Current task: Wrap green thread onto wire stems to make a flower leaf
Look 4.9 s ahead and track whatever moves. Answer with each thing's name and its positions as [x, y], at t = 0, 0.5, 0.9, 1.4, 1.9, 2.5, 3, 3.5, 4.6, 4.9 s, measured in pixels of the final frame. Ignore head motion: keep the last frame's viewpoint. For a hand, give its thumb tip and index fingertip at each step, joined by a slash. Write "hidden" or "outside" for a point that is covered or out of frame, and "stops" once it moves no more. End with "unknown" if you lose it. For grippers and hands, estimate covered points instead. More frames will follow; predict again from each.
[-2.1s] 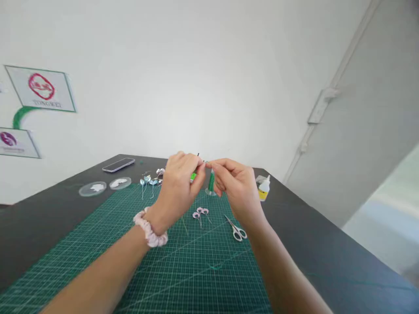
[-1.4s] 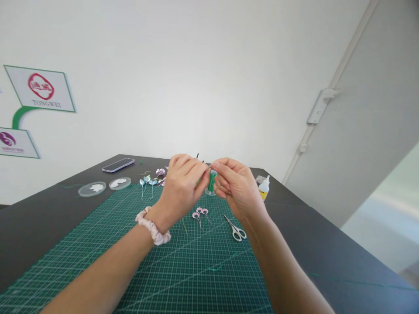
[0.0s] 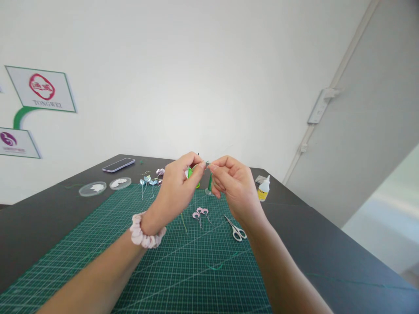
light green leaf on a thread-wrapped wire stem: [207, 163] [207, 163] [209, 166] [210, 168] [208, 173] [209, 165] stops
left hand: [204, 164]/[203, 175] [202, 165]/[204, 178] [206, 169]/[207, 178] [206, 165]/[209, 181] [208, 169]/[204, 186] [206, 165]/[205, 176] [200, 167]/[202, 178] [205, 169]/[205, 181] [208, 166]/[203, 181] [206, 164]/[204, 178]

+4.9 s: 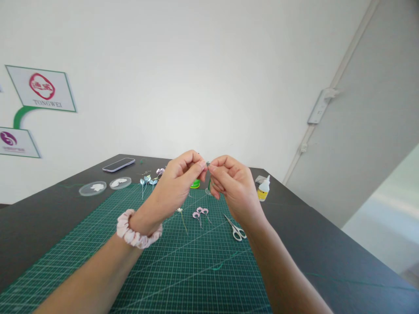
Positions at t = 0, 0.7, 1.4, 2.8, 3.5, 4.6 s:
light green leaf on a thread-wrapped wire stem: [208, 164] [206, 162] [208, 167] [210, 164] [205, 176] [211, 164]
left hand: [205, 163]/[203, 176] [201, 166]/[203, 179] [206, 162]/[209, 183] [209, 166]/[207, 178] [211, 167]/[203, 186] [210, 162]/[207, 174]
right hand: [207, 165]/[211, 171] [209, 160]/[211, 167] [212, 159]/[215, 168] [212, 158]/[215, 168] [213, 164]/[213, 172] [211, 164]/[215, 170]

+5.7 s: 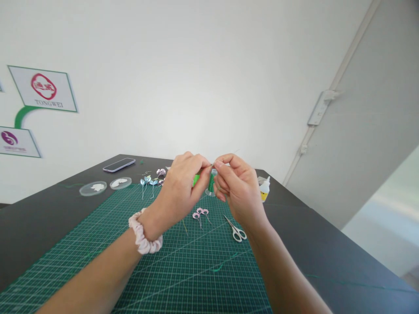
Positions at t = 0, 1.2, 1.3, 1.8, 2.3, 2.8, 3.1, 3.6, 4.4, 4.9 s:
light green leaf on a thread-wrapped wire stem: [212, 165] [213, 167] [213, 166] [213, 165] [207, 175] [211, 172] [212, 168] [212, 167] [204, 176] [209, 173]
left hand: [209, 168]/[208, 179] [212, 171]/[209, 182] [211, 168]/[209, 180] [209, 167]/[210, 179] [211, 168]/[210, 189] [209, 170]/[207, 189] [210, 172]/[206, 182] [211, 168]/[208, 182] [208, 170]/[200, 188] [213, 169]/[203, 192]
right hand: [213, 160]/[217, 168] [221, 168]/[220, 169] [219, 171]/[220, 168] [216, 160]/[219, 169] [216, 165]/[217, 173] [215, 166]/[216, 175] [216, 164]/[217, 171] [214, 164]/[217, 170] [212, 171]/[213, 175] [215, 166]/[217, 173]

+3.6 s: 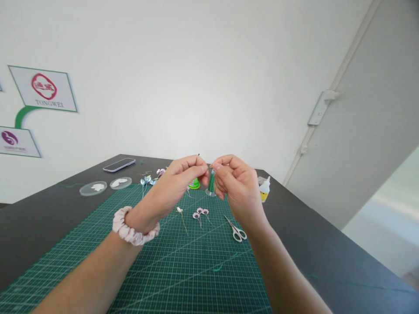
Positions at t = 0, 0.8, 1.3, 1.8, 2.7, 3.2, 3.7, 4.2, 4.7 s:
light green leaf on a thread-wrapped wire stem: [209, 166] [201, 175] [207, 172] [211, 164] [204, 177] [212, 166] [213, 165] [204, 176] [207, 177]
left hand: [208, 167]/[205, 181] [206, 169]/[197, 187] [210, 168]/[200, 191] [211, 165]/[207, 179] [213, 170]/[197, 186] [213, 167]/[207, 183] [214, 167]/[210, 184] [205, 164]/[201, 185] [212, 170]/[204, 192]

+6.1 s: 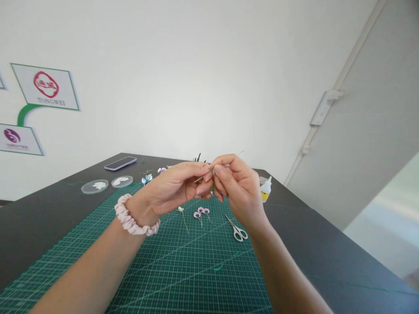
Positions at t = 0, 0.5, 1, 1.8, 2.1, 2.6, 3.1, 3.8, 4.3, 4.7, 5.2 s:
light green leaf on a thread-wrapped wire stem: [208, 174] [212, 163] [212, 163] [212, 163] [211, 162] [213, 158] [212, 159] [216, 160] [215, 160] [209, 162] [212, 158]
left hand: [212, 167]/[201, 189] [215, 162]/[208, 179] [213, 163]/[208, 176] [215, 161]/[209, 172] [211, 161]/[207, 173] [208, 160]/[210, 171] [209, 159]/[210, 169] [210, 164]/[213, 175] [212, 156]/[212, 173] [210, 161]/[202, 179] [209, 159]/[209, 172]
right hand: [214, 164]/[212, 170] [218, 157]/[215, 163] [217, 157]/[218, 168] [212, 166]/[214, 166] [211, 165]/[215, 168] [216, 154]/[216, 169] [217, 156]/[217, 169] [220, 153]/[219, 170] [218, 155]/[219, 170] [210, 159]/[210, 172] [221, 152]/[218, 166]

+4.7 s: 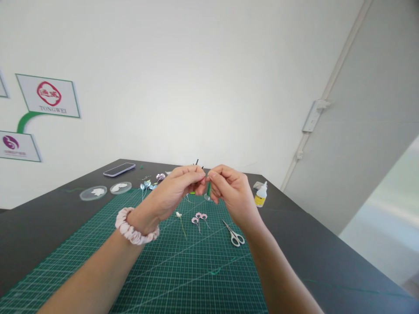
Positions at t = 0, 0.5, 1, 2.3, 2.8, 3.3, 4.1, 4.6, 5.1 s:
left hand: [207, 174]/[200, 190] [206, 171]/[206, 183] [207, 175]/[208, 184] [212, 176]/[204, 194] [211, 174]/[208, 186] [208, 174]/[207, 186] [208, 168]/[210, 189] [211, 174]/[205, 198] [212, 175]/[205, 191]
right hand: [207, 172]/[207, 183] [216, 167]/[213, 178] [215, 165]/[215, 178] [211, 177]/[215, 185] [217, 177]/[214, 176] [214, 169]/[215, 180] [214, 171]/[218, 183] [212, 177]/[215, 194] [216, 181]/[214, 182]

